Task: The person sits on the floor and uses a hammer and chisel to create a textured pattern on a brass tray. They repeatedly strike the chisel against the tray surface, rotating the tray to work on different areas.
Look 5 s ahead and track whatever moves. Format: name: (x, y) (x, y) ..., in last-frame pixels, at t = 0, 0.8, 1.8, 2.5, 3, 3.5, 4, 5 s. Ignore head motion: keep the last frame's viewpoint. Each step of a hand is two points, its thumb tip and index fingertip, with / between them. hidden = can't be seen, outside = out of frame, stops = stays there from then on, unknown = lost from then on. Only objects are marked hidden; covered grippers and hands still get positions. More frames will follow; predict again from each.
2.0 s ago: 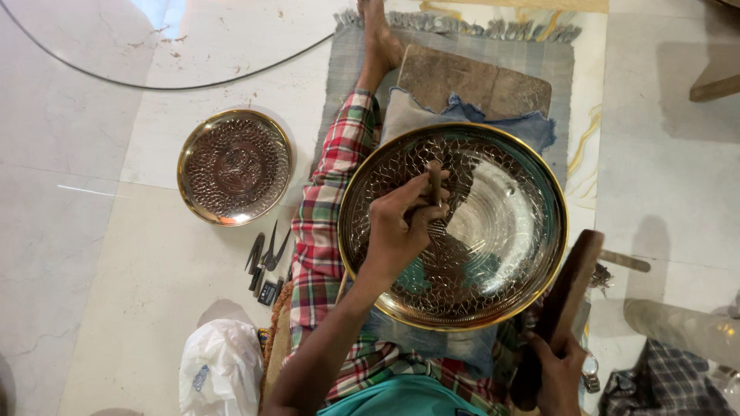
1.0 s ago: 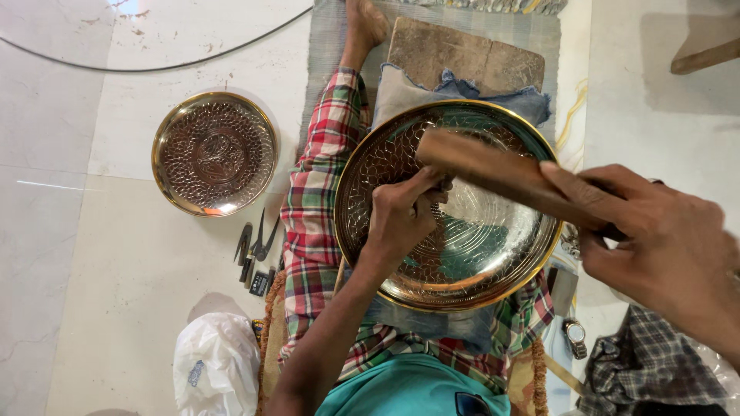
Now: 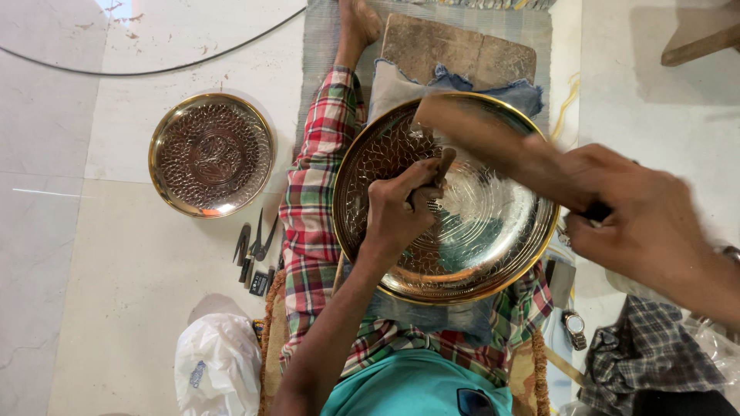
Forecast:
wooden mallet stick: (520, 159) (527, 155) (522, 174) (514, 192) (531, 170) (524, 172) (536, 159) (540, 160)
small metal chisel: (442, 170) (441, 174) (438, 183) (434, 194) (440, 169) (438, 174) (445, 171) (440, 177)
left hand: (427, 183)/(442, 158) (421, 189)/(440, 163) (420, 193)/(434, 169) (421, 193)/(435, 178) (417, 187)/(433, 156) (419, 186)/(436, 156) (417, 190)/(435, 161) (416, 194)/(431, 166)
right hand: (578, 218)/(547, 143) (576, 208)/(546, 135) (601, 224)/(552, 169) (593, 248)/(550, 188) (562, 230)/(553, 168) (589, 227)/(549, 161) (578, 223)/(551, 166) (583, 216)/(560, 137)

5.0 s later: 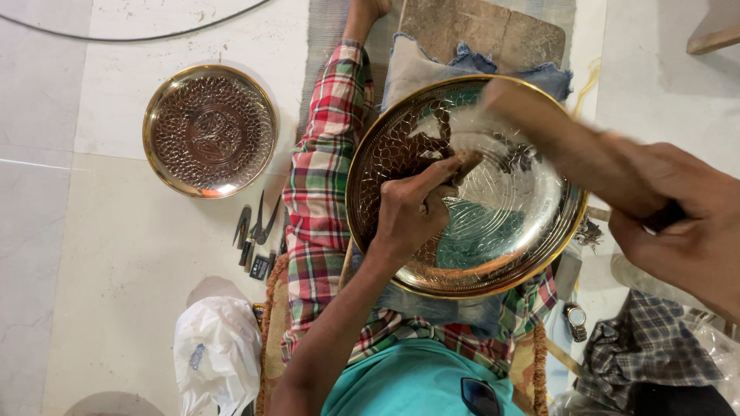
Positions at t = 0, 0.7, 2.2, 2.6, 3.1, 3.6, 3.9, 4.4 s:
wooden mallet stick: (580, 156) (559, 167) (584, 151) (554, 174) (573, 161) (567, 173) (576, 161) (554, 176)
right hand: (624, 219)/(607, 131) (614, 232)/(577, 155) (615, 227)/(604, 148) (619, 232)/(581, 161) (613, 231)/(594, 158) (610, 241)/(588, 157) (601, 233)/(602, 161) (606, 236)/(580, 166)

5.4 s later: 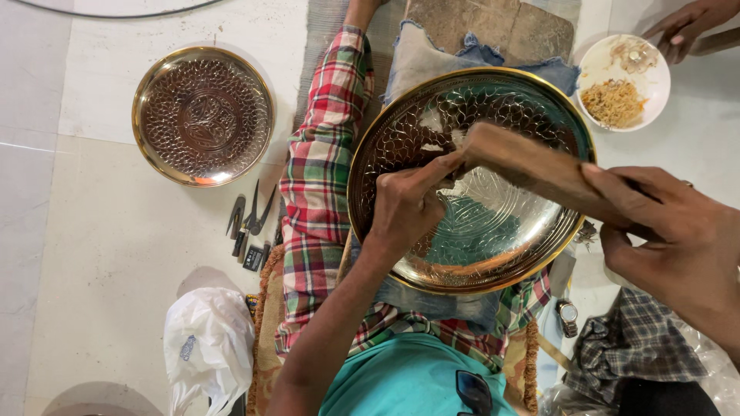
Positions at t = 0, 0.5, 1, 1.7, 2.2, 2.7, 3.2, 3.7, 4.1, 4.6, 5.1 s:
wooden mallet stick: (563, 181) (569, 180) (567, 160) (579, 161) (611, 129) (592, 141) (612, 172) (606, 132) (579, 149) (607, 131) (607, 168)
small metal chisel: (459, 171) (461, 165) (481, 157) (480, 167) (487, 157) (487, 160) (484, 177) (483, 172) (469, 159) (489, 161) (486, 171)
left hand: (428, 182)/(457, 151) (439, 173)/(456, 154) (464, 162)/(479, 141) (466, 161)/(481, 146) (463, 165)/(482, 147) (463, 168)/(486, 150) (461, 173)/(486, 156) (458, 180)/(478, 162) (467, 161)/(483, 160) (461, 169)/(485, 149) (459, 173)/(488, 151)
right hand: (607, 236)/(587, 171) (630, 248)/(603, 171) (608, 226)/(602, 158) (647, 217)/(608, 148) (641, 200)/(640, 109) (647, 198)/(626, 115) (634, 209)/(587, 144) (620, 205)/(640, 102) (610, 216)/(605, 135) (626, 204)/(651, 126) (631, 200)/(595, 139)

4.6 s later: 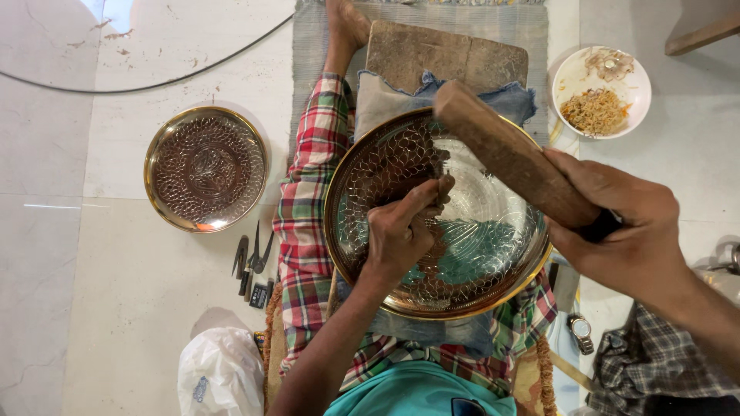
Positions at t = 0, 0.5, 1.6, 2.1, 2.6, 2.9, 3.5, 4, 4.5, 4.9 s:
wooden mallet stick: (523, 162) (542, 191) (524, 167) (538, 205) (524, 172) (533, 153) (532, 198) (521, 170) (533, 195) (614, 208)
small metal chisel: (442, 192) (442, 200) (442, 199) (436, 216) (447, 195) (450, 193) (444, 206) (450, 199) (448, 207) (377, 220)
left hand: (419, 201)/(435, 182) (419, 205)/(439, 183) (417, 209)/(437, 189) (423, 214)/(440, 194) (423, 209)/(442, 184) (425, 208)/(443, 183) (423, 216)/(440, 187) (423, 210)/(441, 186) (428, 213)/(451, 184) (378, 212)/(375, 205)
right hand: (554, 225)/(555, 155) (572, 218)/(524, 166) (556, 222)/(546, 148) (563, 232)/(516, 188) (557, 226)/(547, 160) (558, 215)/(562, 134) (560, 232)/(518, 174) (550, 228)/(545, 155) (571, 236)/(525, 179) (571, 237)/(585, 224)

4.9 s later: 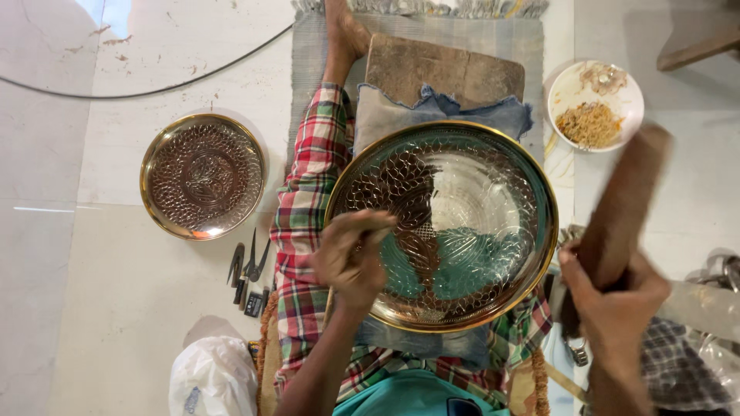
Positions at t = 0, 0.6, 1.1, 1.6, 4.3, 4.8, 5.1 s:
large engraved brass tray: (441, 225) (438, 234) (431, 233) (436, 233) outside stops
wooden mallet stick: (610, 225) (590, 212) (588, 266) (562, 300) (401, 313) (405, 336) (419, 338)
small metal chisel: (376, 235) (302, 291) (307, 290) (322, 262) hidden hidden hidden
left hand: (376, 226)/(374, 220) (314, 301)/(317, 301) (323, 293)/(321, 291) (346, 259)/(334, 272) (223, 135)/(151, 28) outside/(219, 412) outside
right hand: (568, 253)/(582, 241) (548, 234)/(570, 224) (538, 278)/(552, 265) (518, 304)/(528, 300) (392, 346)/(395, 332) (394, 362)/(396, 342) (401, 361)/(404, 347)

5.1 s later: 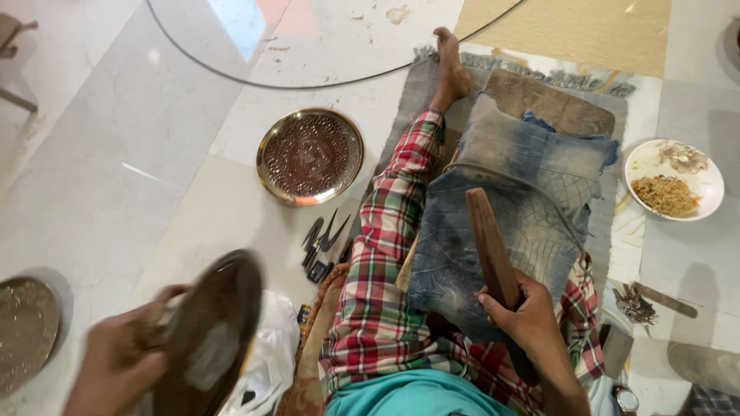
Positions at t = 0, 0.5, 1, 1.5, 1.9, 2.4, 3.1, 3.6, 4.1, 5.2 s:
large smooth brass tray: (208, 341) (465, 222) (510, 217) (510, 220) (513, 216) (524, 211) stops
wooden mallet stick: (499, 281) (574, 297) (636, 265) (615, 244) (698, 117) (690, 258) (664, 259) (607, 295) (555, 328) (572, 254)
small metal chisel: hidden (394, 101) hidden hidden hidden hidden hidden hidden hidden (491, 239)
thin gray cord: (532, 193) hidden hidden hidden (609, 130) (576, 187) (536, 206) (533, 183) stops
left hand: (167, 348)/(183, 293) (402, 175)/(451, 97) (457, 167)/(463, 132) (442, 188)/(443, 190) (445, 191)/(442, 181) (462, 154)/(451, 119) (430, 143)/(434, 126) (314, 227)/(316, 216) (345, 228)/(340, 220) (496, 254)/(501, 230)
right hand: (480, 295)/(483, 288) (532, 294)/(535, 285) (592, 273)/(600, 268) (584, 237)/(589, 233) (640, 156)/(663, 137) (636, 256)/(652, 248) (632, 231)/(646, 246) (592, 239)/(599, 242) (586, 290)/(599, 296) (570, 298)/(587, 265)

